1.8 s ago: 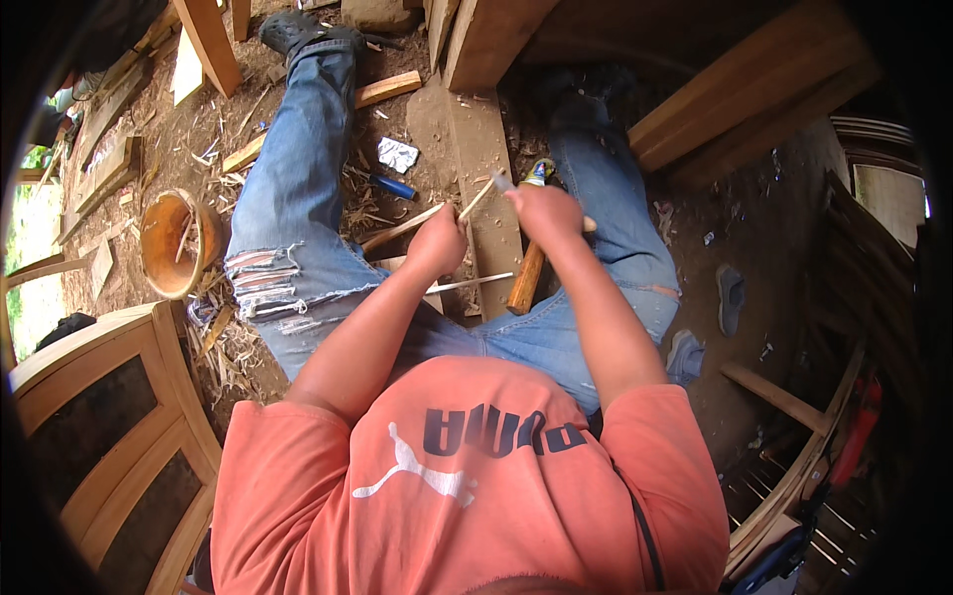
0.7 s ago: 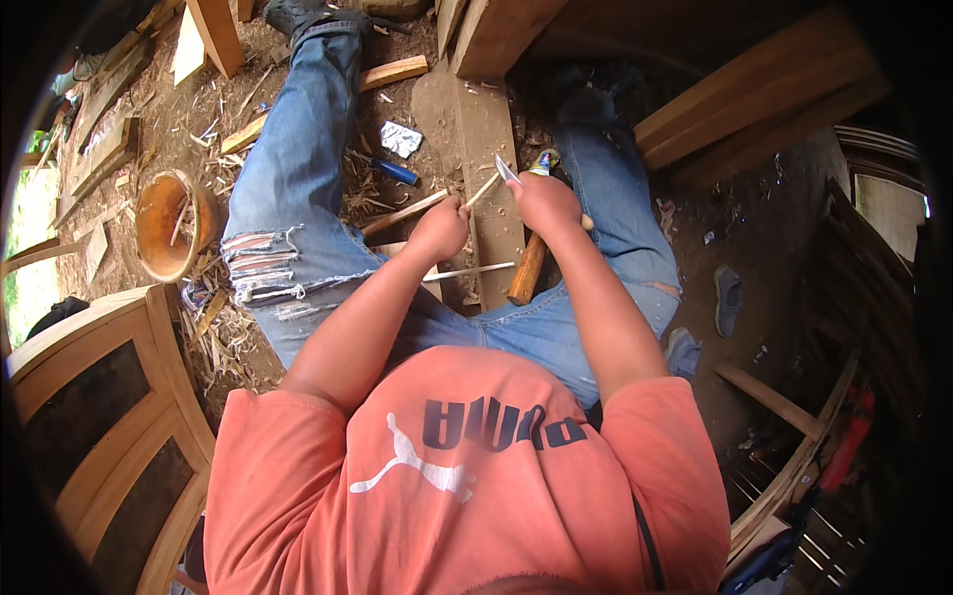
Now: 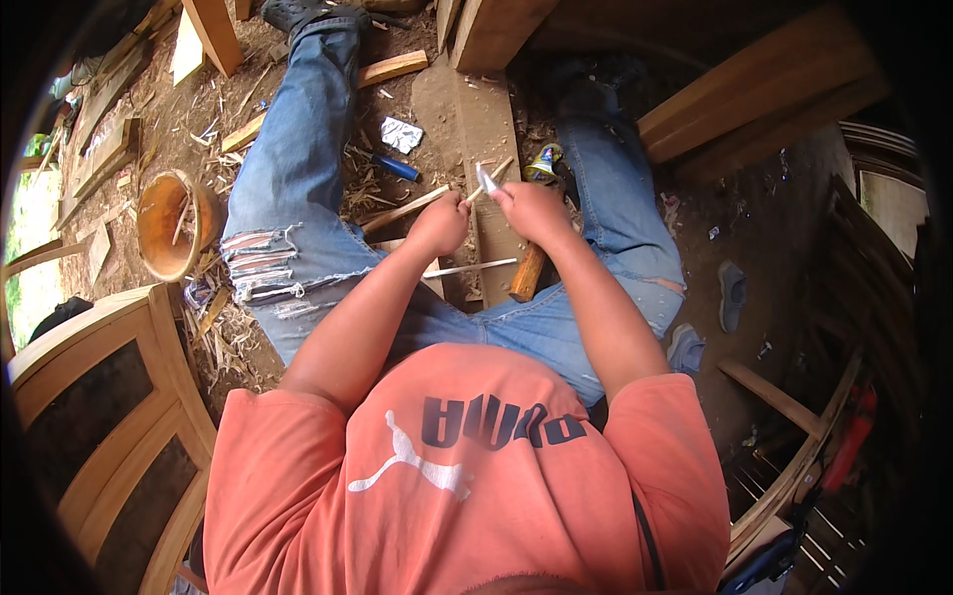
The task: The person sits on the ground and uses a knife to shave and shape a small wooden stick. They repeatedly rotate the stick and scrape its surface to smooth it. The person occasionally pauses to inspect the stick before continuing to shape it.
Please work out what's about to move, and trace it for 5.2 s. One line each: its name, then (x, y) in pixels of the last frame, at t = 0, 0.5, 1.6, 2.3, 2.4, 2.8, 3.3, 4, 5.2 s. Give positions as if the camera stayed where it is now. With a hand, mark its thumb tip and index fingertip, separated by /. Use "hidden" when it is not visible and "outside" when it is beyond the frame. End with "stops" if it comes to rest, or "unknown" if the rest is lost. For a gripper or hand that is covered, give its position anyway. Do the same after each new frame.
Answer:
curved knife with wooden handle: (496, 193) (511, 186) (505, 193) (524, 180) (501, 199) (538, 181) (549, 202) (503, 212) (505, 201)
right hand: (496, 192)/(510, 202) (510, 185)/(521, 195) (502, 195)/(514, 206) (520, 179)/(535, 190) (503, 194)/(518, 202) (539, 184)/(549, 192) (550, 206)/(544, 205) (503, 217)/(515, 229) (503, 199)/(521, 215)

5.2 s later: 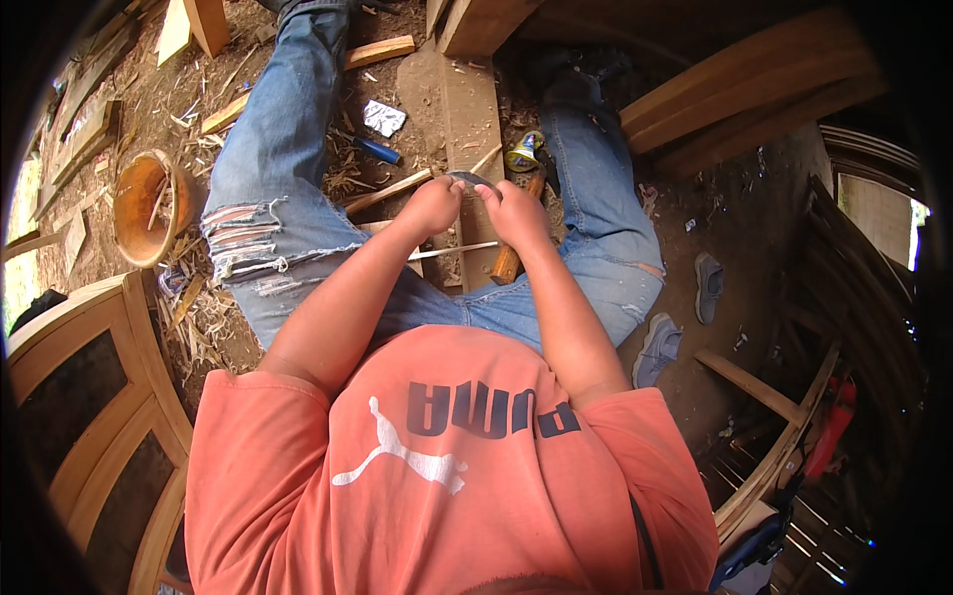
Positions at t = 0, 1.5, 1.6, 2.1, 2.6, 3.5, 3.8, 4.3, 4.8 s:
thin wooden stick: (474, 170) (473, 165) (476, 163) (473, 162) (470, 154) (438, 161) (447, 165) (451, 166) (425, 152)
curved knife with wooden handle: (487, 186) (536, 152) (530, 162) (516, 178) (526, 156) (488, 186) (487, 186) (495, 180) (468, 182)
left hand: (463, 184)/(457, 194) (457, 185)/(460, 203) (457, 182)/(465, 200) (453, 183)/(457, 187) (441, 183)/(450, 178) (428, 190)/(438, 184) (434, 191)/(448, 183) (434, 189)/(446, 178) (436, 186)/(433, 177)
right hand: (485, 183)/(502, 200) (535, 153)/(545, 174) (527, 164)/(536, 182) (513, 181)/(518, 182) (525, 162)/(518, 156) (476, 227)/(483, 218) (493, 195)/(499, 191) (496, 196)/(503, 182) (451, 209)/(466, 187)

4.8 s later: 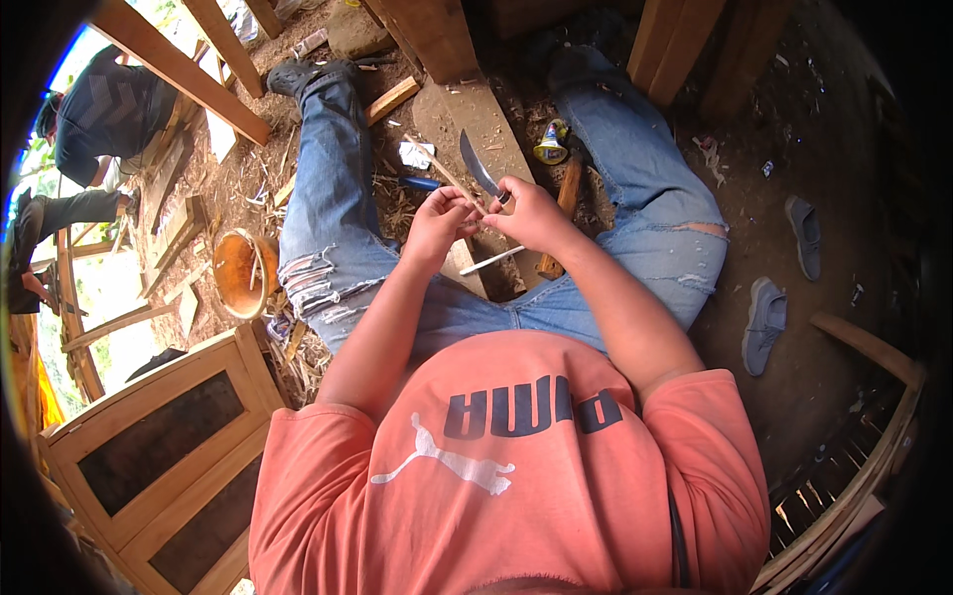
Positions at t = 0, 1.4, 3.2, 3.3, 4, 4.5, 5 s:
thin wooden stick: (447, 176) (478, 188) (484, 154) (491, 154) (501, 156) (493, 156) (490, 157)
curved knife with wooden handle: (496, 190) (507, 190) (510, 168) (509, 170) (508, 174) (506, 170) (493, 164)
left hand: (468, 203)/(465, 196) (468, 208)/(468, 216) (467, 151)/(466, 142) (475, 147)/(474, 139) (488, 144)/(490, 136) (478, 147)/(471, 144) (478, 151)/(469, 148)
right hand: (485, 220)/(498, 195) (508, 195)/(525, 199) (525, 189)/(525, 186) (524, 190)/(522, 188) (518, 193)/(519, 196) (515, 185)/(516, 192) (509, 184)/(511, 190)

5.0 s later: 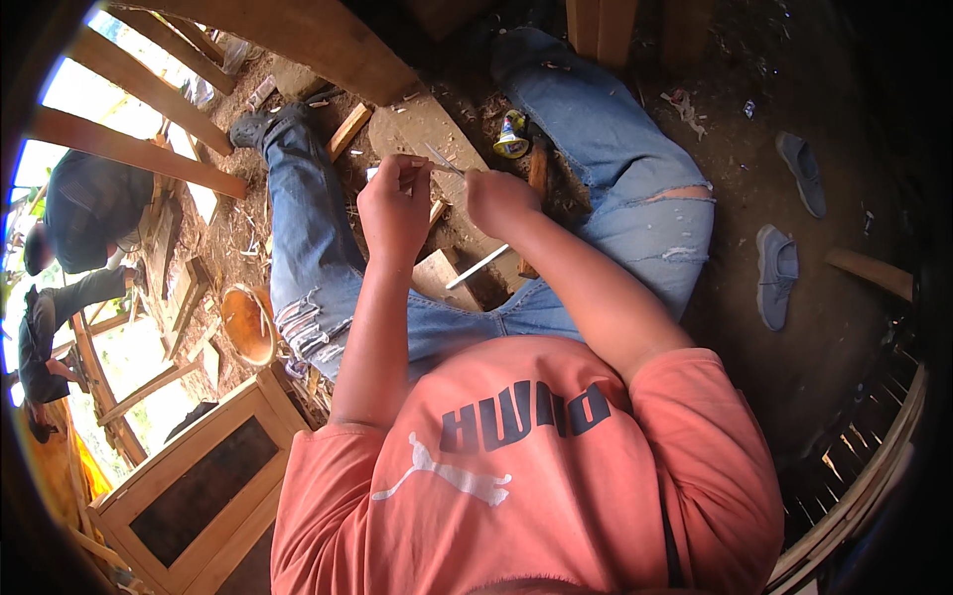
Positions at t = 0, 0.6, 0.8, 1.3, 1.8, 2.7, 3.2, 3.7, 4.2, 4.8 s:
curved knife with wooden handle: (456, 170) (466, 168) (449, 164) (475, 168) (478, 174) (476, 173) (466, 178) (445, 171) (442, 165) (453, 173)

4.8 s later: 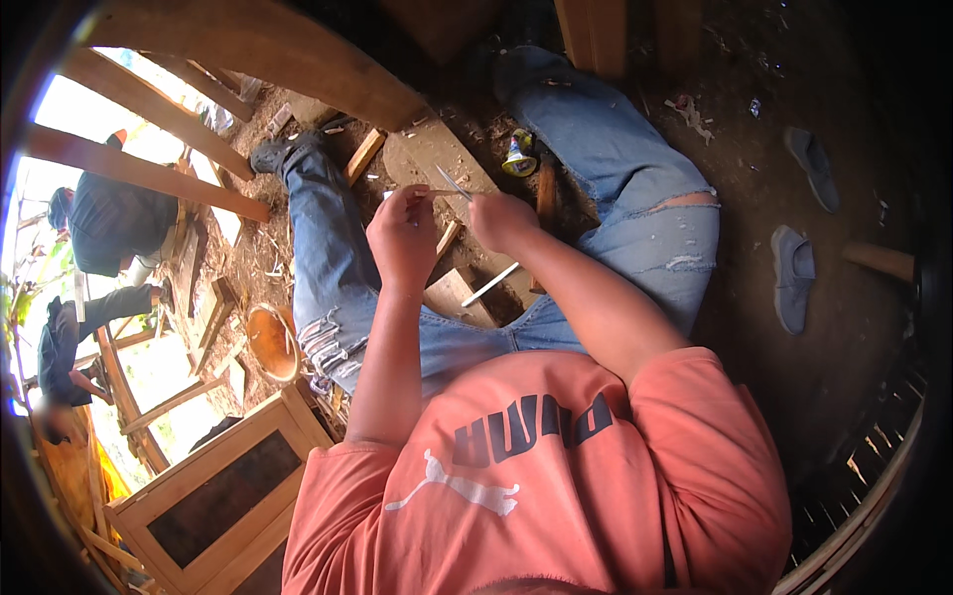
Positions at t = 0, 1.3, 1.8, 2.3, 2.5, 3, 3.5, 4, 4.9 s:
left hand: (423, 194)/(421, 188) (411, 203)/(408, 198) (405, 204)/(403, 200) (412, 202)/(409, 197) (413, 200)/(409, 195) (414, 198)/(412, 193) (409, 194)/(403, 191) (407, 190)/(403, 186) (407, 184)/(404, 178)

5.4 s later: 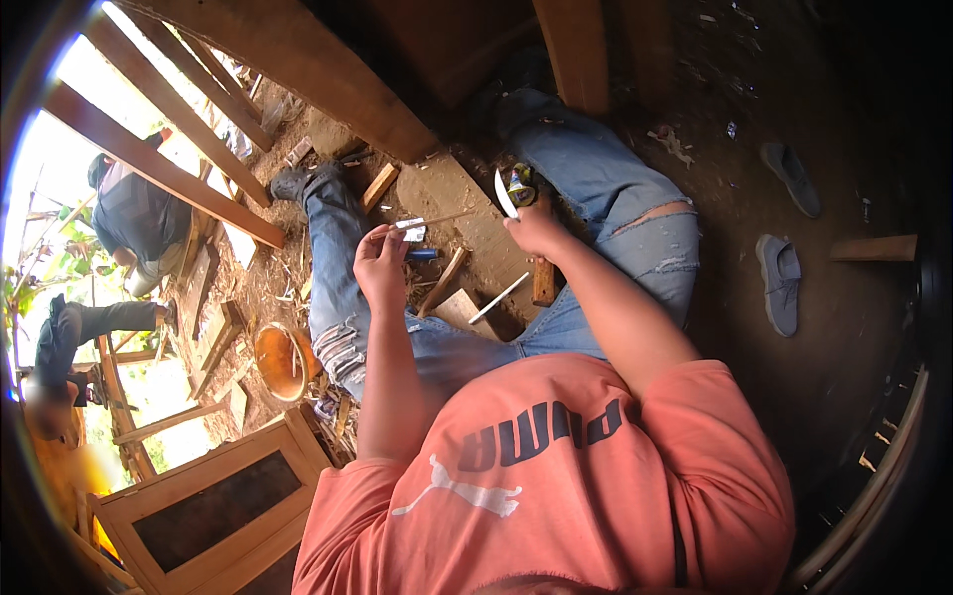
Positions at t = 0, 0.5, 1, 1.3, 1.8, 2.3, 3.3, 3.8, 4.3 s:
thin wooden stick: (427, 222) (411, 230) (408, 222) (444, 222) (458, 221) (431, 225) (423, 208) (415, 208) (389, 212)
curved knife with wooden handle: (514, 214) (492, 187) (500, 198) (479, 224) (479, 231) (483, 230) (520, 162) (515, 174) (475, 227)
left hand: (391, 231)/(388, 227) (369, 251)/(366, 244) (382, 234)/(377, 233) (432, 225)/(425, 226) (455, 224)/(446, 222) (409, 231)/(405, 230) (366, 241)/(362, 232) (366, 230)/(363, 221) (389, 221)/(388, 213)
right hand: (500, 221)/(512, 230) (474, 210)/(476, 201) (500, 207)/(505, 206) (498, 235)/(496, 236) (482, 235)/(489, 242) (494, 239)/(496, 238) (495, 176)/(495, 173) (491, 186)/(490, 182) (458, 246)/(457, 240)

